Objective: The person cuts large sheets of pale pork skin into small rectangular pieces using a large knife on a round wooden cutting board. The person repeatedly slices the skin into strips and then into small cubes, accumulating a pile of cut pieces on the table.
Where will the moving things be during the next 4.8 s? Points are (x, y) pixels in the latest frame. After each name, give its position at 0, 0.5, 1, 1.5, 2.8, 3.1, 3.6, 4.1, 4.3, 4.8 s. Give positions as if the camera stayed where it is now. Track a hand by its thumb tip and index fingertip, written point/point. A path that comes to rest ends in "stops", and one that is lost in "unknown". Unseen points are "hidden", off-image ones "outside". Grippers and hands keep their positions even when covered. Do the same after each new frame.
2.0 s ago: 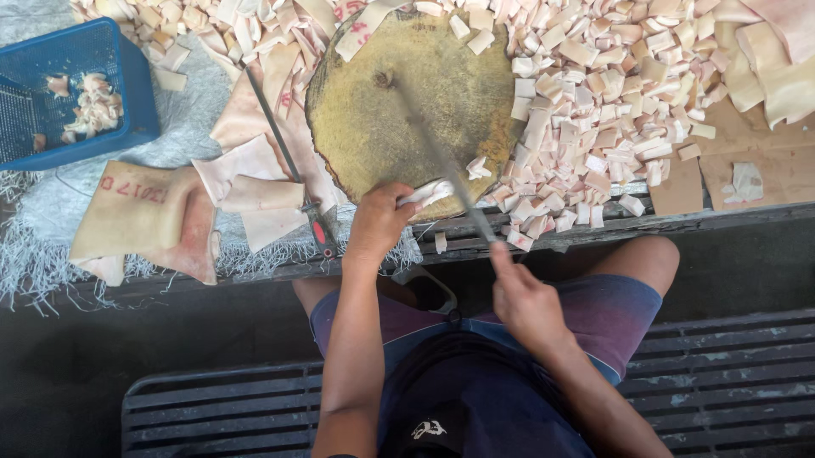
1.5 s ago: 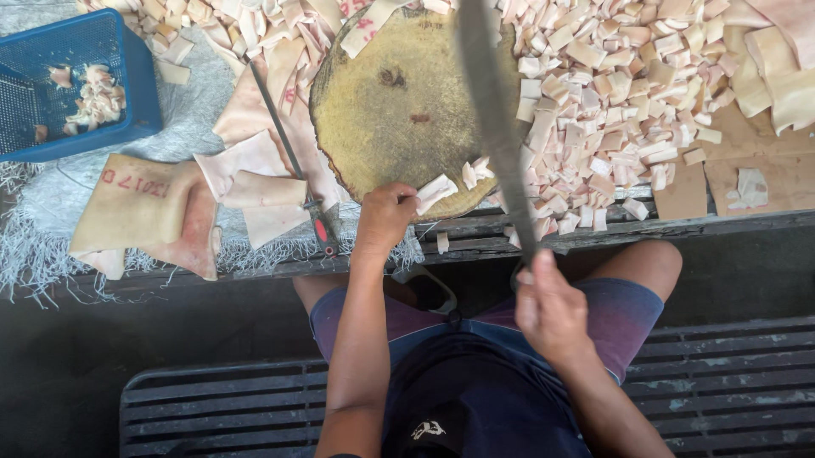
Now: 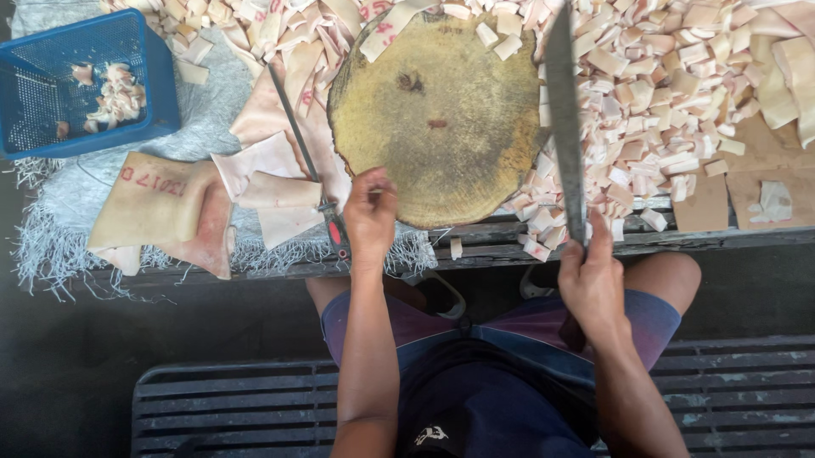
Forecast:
large machete-style knife: (568, 159) (502, 186) (501, 180) (584, 172) (502, 192) (490, 190) (490, 203) (471, 186) (478, 163) (495, 202)
pale pork skin sheet: (270, 186) (282, 171) (235, 174) (460, 138) (445, 177) (443, 180) (444, 192) (433, 197) (432, 201) (421, 225)
left hand: (393, 188)/(385, 171) (328, 205)/(307, 165) (252, 170)/(232, 160) (412, 163)/(391, 147) (428, 206)/(391, 180) (427, 204)/(393, 175) (426, 207)/(400, 172) (415, 223)/(391, 196) (417, 222)/(392, 197) (408, 234)/(390, 204)
right hand: (574, 245)/(599, 209) (515, 235)/(522, 206) (512, 236)/(511, 233) (576, 244)/(574, 239) (531, 277)/(537, 235) (531, 278)/(533, 235) (531, 284)/(532, 244) (511, 272)/(511, 232) (527, 266)/(530, 227) (527, 286)/(529, 246)

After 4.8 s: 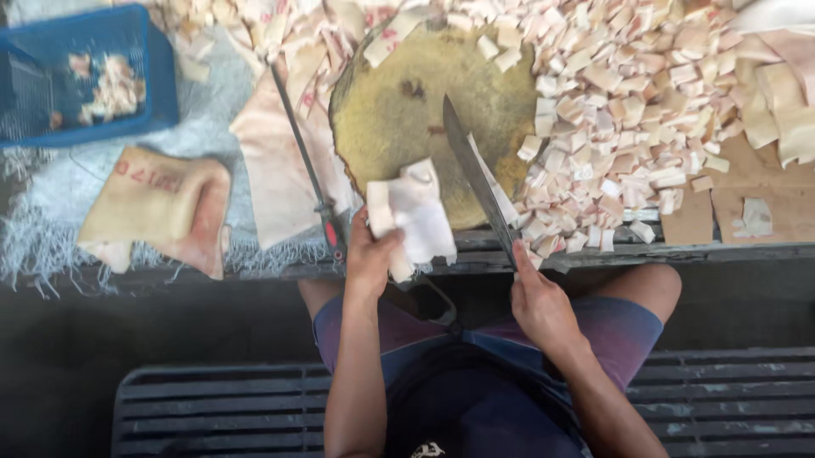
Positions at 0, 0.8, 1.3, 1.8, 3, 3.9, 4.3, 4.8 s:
large machete-style knife: (485, 193) (505, 171) (546, 148) (478, 194) (478, 186) (516, 165) (475, 168) (659, 154)
pale pork skin sheet: (413, 216) (438, 162) (437, 163) (427, 187) (408, 198) (452, 148) (430, 171) (430, 171)
long pork skin strip: (497, 184) (517, 144) stops
long pork skin strip: hidden hidden hidden hidden (488, 173) (499, 162) stops
left hand: (399, 226)/(380, 196) (415, 187)/(401, 157) (409, 187)/(393, 160) (401, 196)/(396, 173) (386, 200)/(387, 175) (432, 157)/(421, 135) (404, 183)/(395, 181) (405, 190)/(395, 196)
right hand: (517, 277)/(519, 237) (532, 264)/(538, 222) (562, 269)/(585, 233) (529, 275)/(525, 234) (517, 263)/(517, 219) (536, 242)/(545, 199) (513, 262)/(515, 221) (564, 264)/(592, 242)

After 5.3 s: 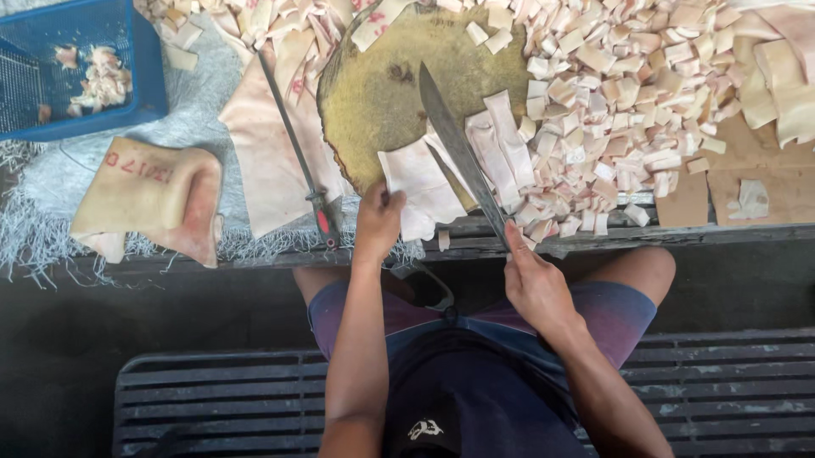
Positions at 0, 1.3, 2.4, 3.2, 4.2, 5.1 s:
large machete-style knife: (474, 176) (486, 158) (433, 167) (449, 184) (436, 173) (587, 173)
pale pork skin sheet: (423, 187) (421, 176) (403, 179) (402, 195) (416, 174) hidden
long pork skin strip: (511, 140) (511, 140) (511, 140) (511, 140) (511, 140) (534, 144)
long pork skin strip: (493, 159) (493, 159) (493, 159) (493, 159) (493, 159) (514, 163)
left hand: (401, 196)/(398, 188) (408, 161)/(409, 145) (394, 204)/(359, 183) (406, 209)/(372, 188) (388, 205)/(369, 190) (455, 183)/(537, 129)
right hand: (508, 263)/(510, 220) (519, 254)/(525, 210) (482, 263)/(479, 220) (489, 267)/(489, 224) (487, 262)/(482, 218) (572, 252)/(595, 218)

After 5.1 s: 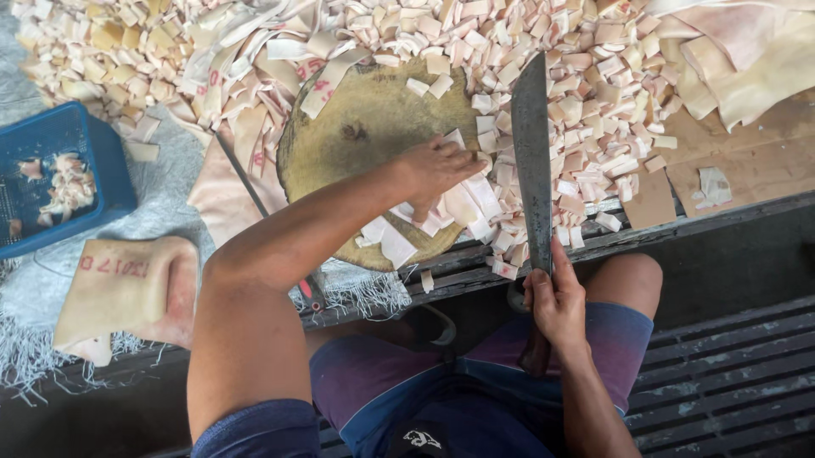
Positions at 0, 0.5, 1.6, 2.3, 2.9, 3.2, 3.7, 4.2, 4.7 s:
large machete-style knife: (536, 197) (516, 191) (484, 218) (479, 219) (476, 192) (441, 210) (537, 180) (513, 181) (494, 193)
long pork skin strip: (476, 184) (478, 193) (329, 131) stops
long pork skin strip: (463, 204) (465, 203) (305, 159) stops
short white pork skin strip: (392, 242) (392, 242) (405, 237) (430, 221) stops
left hand: (417, 227)/(483, 165) (438, 217)/(463, 173) (396, 235)/(386, 212) (429, 222)/(432, 212) (415, 242)/(403, 223) (407, 255)/(401, 225) (413, 241)/(411, 220) (419, 238)/(416, 223) (423, 241)/(414, 222)
right hand: (538, 274)/(554, 238) (524, 263)/(536, 226) (503, 281)/(506, 242) (505, 284)/(507, 243) (522, 289)/(526, 248) (503, 298)/(497, 258) (537, 289)/(560, 264) (538, 293)/(550, 256) (533, 295)/(543, 259)

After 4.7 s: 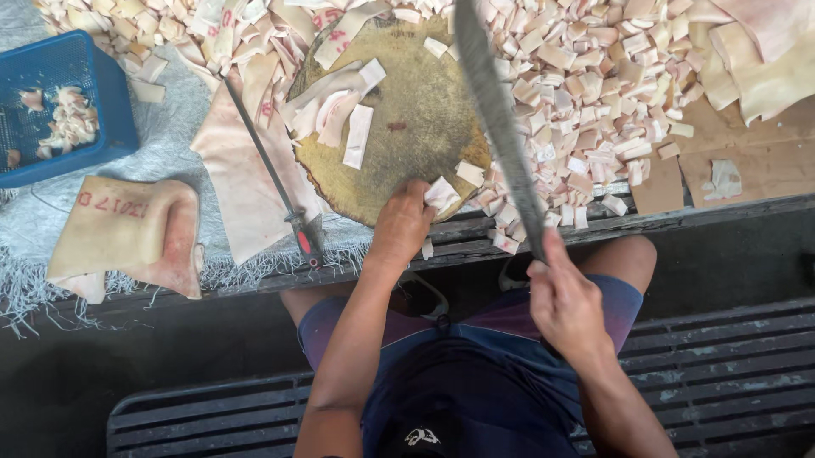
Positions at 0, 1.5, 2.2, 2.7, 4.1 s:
large machete-style knife: (511, 163) (521, 185) (472, 184) (450, 181) (511, 170)
narrow white pork skin strip: (358, 136) (447, 183) (442, 186) (440, 184) hidden
left hand: (432, 209)/(425, 189) (431, 193)/(430, 174) (428, 201)/(423, 162) (424, 200)/(418, 165) (344, 136)/(333, 124)
right hand: (539, 272)/(554, 234) (542, 250)/(548, 212) (514, 267)/(514, 222) (505, 275)/(501, 234) (535, 249)/(546, 210)

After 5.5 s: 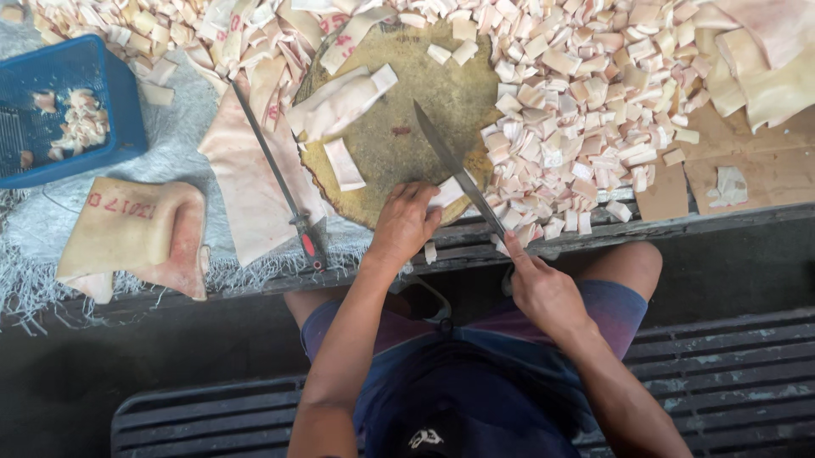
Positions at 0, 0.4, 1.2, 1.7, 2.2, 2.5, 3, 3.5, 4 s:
large machete-style knife: (469, 188) (541, 155) (452, 197) (450, 218) (508, 185) (568, 158) (518, 167) (495, 183) (505, 180)
long pork skin strip: (354, 100) (354, 100) (354, 100) (354, 100) (354, 100) (354, 100) (354, 100) (354, 100) (373, 104)
short white pork skin strip: (344, 164) (344, 164) (346, 161) (358, 172) (450, 196) (448, 198) (453, 195) (455, 196) hidden
left hand: (439, 212)/(435, 193) (428, 220)/(423, 193) (368, 176)/(331, 168) (354, 176)/(347, 162) (436, 198)/(431, 189) (427, 200)/(425, 191) (432, 197)/(427, 191) (362, 166)/(352, 135) (337, 137)/(328, 120)
right hand: (518, 270)/(511, 227) (546, 274)/(564, 241) (504, 292)/(503, 248) (511, 298)/(506, 257) (538, 267)/(544, 222) (559, 277)/(585, 249) (547, 284)/(562, 245) (533, 287)/(542, 241) (537, 263)/(542, 223)

